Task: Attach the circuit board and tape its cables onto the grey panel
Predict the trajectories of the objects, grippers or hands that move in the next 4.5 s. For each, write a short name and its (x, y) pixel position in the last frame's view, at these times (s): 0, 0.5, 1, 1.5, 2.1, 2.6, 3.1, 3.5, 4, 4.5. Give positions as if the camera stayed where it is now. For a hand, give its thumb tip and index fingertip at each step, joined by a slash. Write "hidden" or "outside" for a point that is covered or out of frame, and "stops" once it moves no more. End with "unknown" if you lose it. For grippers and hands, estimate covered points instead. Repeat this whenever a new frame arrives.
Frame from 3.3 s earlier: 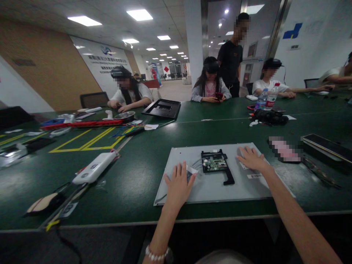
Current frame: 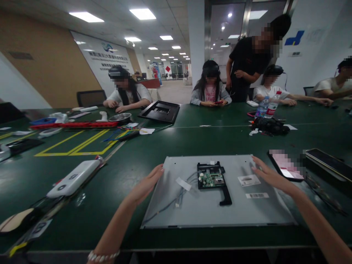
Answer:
grey metal panel: (215, 191) (220, 191) (223, 189) (226, 190) (222, 191) (192, 188) (160, 184) (148, 183) (139, 182) (140, 181)
left hand: (163, 170)/(164, 165) (162, 172)/(161, 164) (170, 180)/(166, 167) (180, 190)/(175, 174) (186, 212)/(186, 200) (180, 216)/(181, 204) (179, 216)/(181, 204) (179, 215)/(181, 204) (180, 215)/(181, 204) (159, 183)/(153, 171)
right hand: (254, 168)/(252, 157) (262, 170)/(259, 164) (264, 173)/(261, 164) (267, 175)/(263, 168) (274, 213)/(267, 194) (242, 222)/(235, 191) (199, 212)/(199, 185) (182, 207)/(185, 184) (175, 209)/(172, 185) (166, 206)/(171, 184)

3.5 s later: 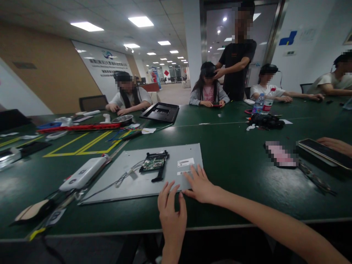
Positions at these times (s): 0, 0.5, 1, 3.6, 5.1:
grey metal panel: (151, 173) (143, 173) stops
left hand: (180, 196)/(181, 187) (180, 196)/(181, 187) (161, 173)/(155, 163) (145, 138)/(142, 135) (191, 153)/(190, 147)
right hand: (183, 193)/(185, 173) (176, 195)/(173, 175) (168, 192)/(172, 174) (167, 191)/(173, 173) (163, 196)/(166, 176)

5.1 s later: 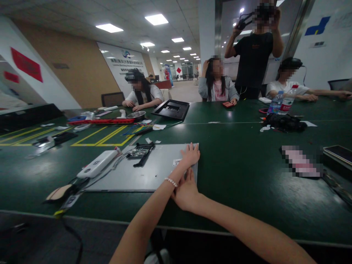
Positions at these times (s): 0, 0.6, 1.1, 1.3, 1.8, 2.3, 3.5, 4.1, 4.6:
left hand: (199, 151)/(198, 145) (199, 151)/(197, 146) (188, 149)/(187, 143) (174, 155)/(174, 150) (196, 194)/(200, 177) (196, 190)/(200, 182) (195, 193)/(201, 186) (200, 195)/(207, 188) (206, 200)/(209, 192)

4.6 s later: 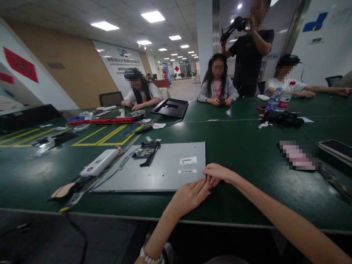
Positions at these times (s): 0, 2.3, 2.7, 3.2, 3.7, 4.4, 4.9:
grey metal panel: (156, 167) (177, 174) (188, 174) (205, 176) (218, 176) (224, 176) (224, 176)
circuit board in black bracket: (146, 151) (146, 151) (146, 151) (146, 151) (146, 151) (146, 151) (201, 155)
right hand: (202, 173)/(204, 177) (229, 145)/(229, 144) (239, 145)/(236, 144) (251, 148)/(249, 144) (260, 148)/(260, 144) (257, 156)/(261, 148) (256, 157)/(260, 148)

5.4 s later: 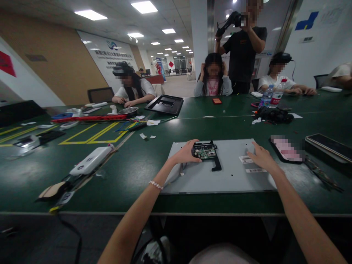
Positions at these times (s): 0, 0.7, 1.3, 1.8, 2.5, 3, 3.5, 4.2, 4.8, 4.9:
circuit board in black bracket: (205, 152) (217, 160) (216, 160) (216, 160) (210, 161) stops
left hand: (200, 162)/(200, 141) (212, 171)/(211, 149) (205, 171)/(207, 145) (205, 171)/(206, 146) (198, 173)/(199, 147) (198, 174)/(200, 148) (199, 175)/(201, 149) (163, 136)/(161, 133) (153, 136)/(155, 138) (154, 136)/(154, 137)
right hand: (248, 152)/(253, 143) (248, 152)/(252, 143) (248, 152)/(252, 143) (248, 152)/(252, 142) (243, 153)/(246, 143) (244, 155)/(245, 146) (244, 155)/(245, 146) (239, 157)/(241, 148) (238, 159)/(238, 150) (238, 159)/(237, 151)

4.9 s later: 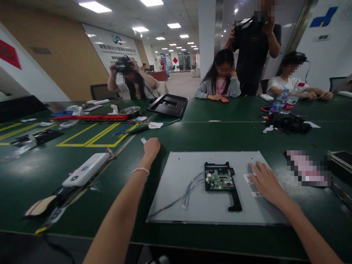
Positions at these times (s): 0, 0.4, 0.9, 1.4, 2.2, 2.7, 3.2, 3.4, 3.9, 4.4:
short piece of white tape: hidden hidden (195, 142) (223, 166) stops
left hand: (157, 142)/(157, 143) (156, 142)/(155, 143) (194, 144)/(196, 144) (221, 165)/(222, 166) (220, 166)/(224, 166) (223, 164)/(223, 166) (197, 149)/(200, 149) (169, 149)/(170, 146) (156, 153)/(152, 147) (156, 150)/(153, 147)
right hand: (252, 176)/(250, 165) (251, 177)/(250, 165) (252, 176)/(251, 165) (254, 176)/(252, 165) (253, 175)/(251, 165) (254, 176)/(252, 165) (259, 169)/(257, 158) (257, 170)/(255, 160) (255, 173)/(253, 159) (253, 173)/(251, 160)

